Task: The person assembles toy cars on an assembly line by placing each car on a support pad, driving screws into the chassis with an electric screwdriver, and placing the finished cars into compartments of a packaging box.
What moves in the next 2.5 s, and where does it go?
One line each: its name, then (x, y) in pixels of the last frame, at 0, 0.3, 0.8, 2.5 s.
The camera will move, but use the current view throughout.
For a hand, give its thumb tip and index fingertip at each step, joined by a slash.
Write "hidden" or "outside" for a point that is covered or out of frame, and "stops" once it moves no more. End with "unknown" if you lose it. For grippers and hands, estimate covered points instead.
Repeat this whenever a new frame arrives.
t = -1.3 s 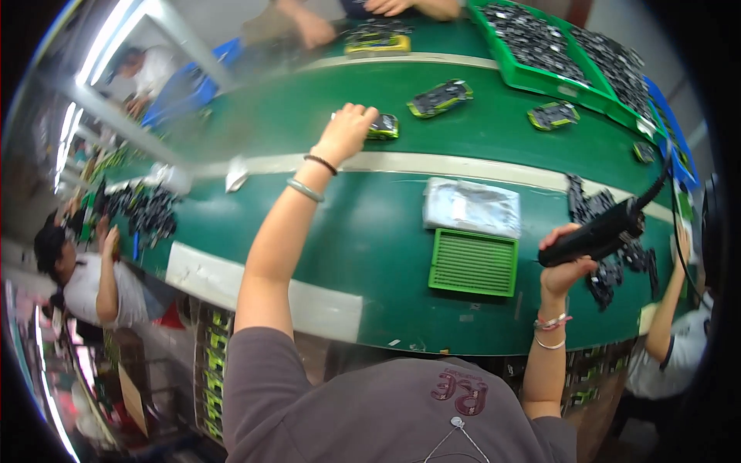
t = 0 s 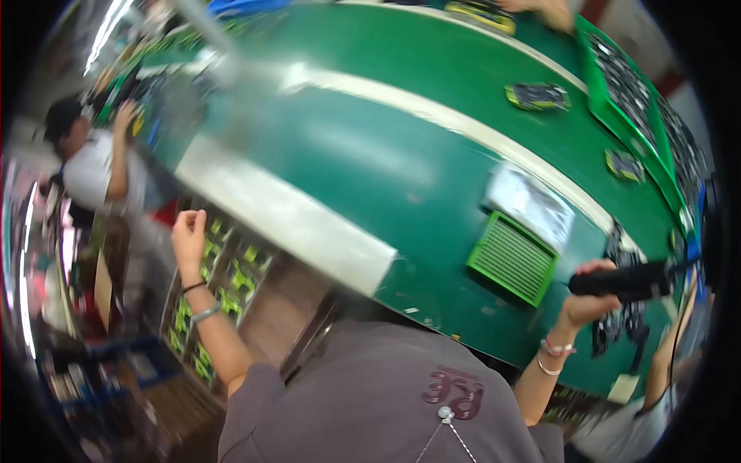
green and black toy car: (537, 97) (537, 97) (558, 111) (542, 209)
left hand: (211, 216)/(204, 222) (499, 107)/(497, 92) (550, 127)/(559, 107) (525, 216)/(555, 210)
right hand: (621, 320)/(603, 271) (611, 323)/(596, 272) (611, 314)/(592, 268) (605, 316)/(575, 249)

